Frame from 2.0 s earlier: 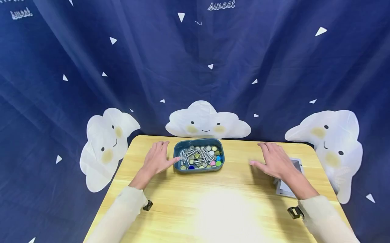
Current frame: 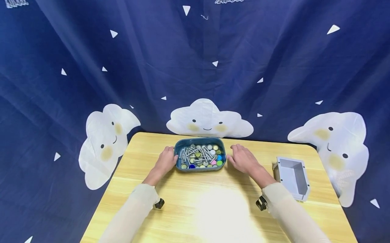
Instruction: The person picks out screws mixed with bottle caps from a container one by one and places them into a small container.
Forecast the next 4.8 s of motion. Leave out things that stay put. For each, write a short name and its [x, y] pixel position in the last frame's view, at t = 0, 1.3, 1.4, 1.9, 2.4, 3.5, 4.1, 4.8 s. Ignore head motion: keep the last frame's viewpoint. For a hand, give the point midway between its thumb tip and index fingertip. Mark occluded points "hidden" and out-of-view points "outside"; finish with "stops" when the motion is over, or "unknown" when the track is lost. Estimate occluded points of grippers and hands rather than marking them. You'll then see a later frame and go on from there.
teal oval container: [200, 155] [200, 155] [200, 154] [204, 156] [209, 158] [218, 163] [221, 165] [223, 165]
left hand: [174, 152] [174, 153] [174, 153] [178, 154] [182, 155] [191, 157] [194, 159] [197, 159]
right hand: [229, 152] [224, 155] [224, 156] [229, 158] [234, 161] [244, 167] [248, 169] [250, 169]

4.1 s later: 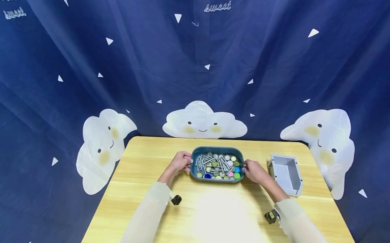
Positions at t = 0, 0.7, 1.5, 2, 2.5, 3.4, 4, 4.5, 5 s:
long silver screw: hidden hidden hidden hidden hidden [224, 161] [225, 160] [233, 158] [247, 157]
right hand: [243, 167] [245, 167] [234, 157] [227, 158] [225, 161] [225, 163] [228, 160] [232, 157] [247, 154]

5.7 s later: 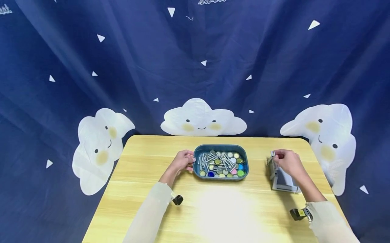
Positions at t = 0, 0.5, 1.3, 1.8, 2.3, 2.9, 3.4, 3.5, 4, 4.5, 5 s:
long silver screw: [274, 158] [281, 164] [278, 165] [274, 166] [270, 166] hidden hidden hidden [269, 175] stops
right hand: [275, 156] [281, 163] [278, 168] [275, 169] [271, 168] [271, 167] [257, 153] [250, 154] [231, 160] [226, 161] [223, 164]

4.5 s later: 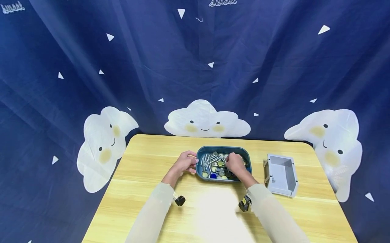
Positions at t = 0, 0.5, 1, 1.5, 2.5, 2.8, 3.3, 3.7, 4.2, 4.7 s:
long silver screw: hidden [226, 162] [238, 159] [263, 160] [274, 170] [273, 171] hidden hidden hidden hidden
right hand: [229, 163] [227, 166] [238, 161] [264, 160] [277, 174] [276, 174] [277, 173] [277, 162] [244, 159] [225, 168]

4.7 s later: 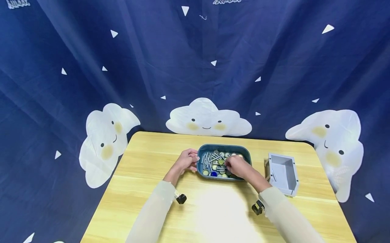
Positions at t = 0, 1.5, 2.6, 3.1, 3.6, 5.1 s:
long silver screw: hidden [221, 158] [265, 155] [278, 160] [276, 166] hidden
right hand: [226, 167] [224, 165] [266, 157] [280, 164] [280, 172] [243, 148]

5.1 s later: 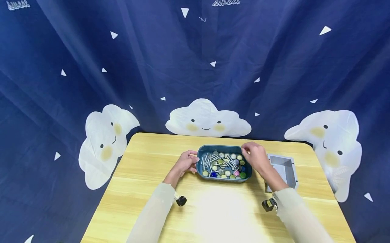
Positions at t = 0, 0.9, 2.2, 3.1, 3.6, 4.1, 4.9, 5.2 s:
long silver screw: hidden hidden [234, 158] [272, 156] [279, 162] [275, 166] hidden hidden
right hand: [242, 149] [219, 165] [235, 162] [273, 158] [281, 168] [279, 172] [281, 166] [270, 156]

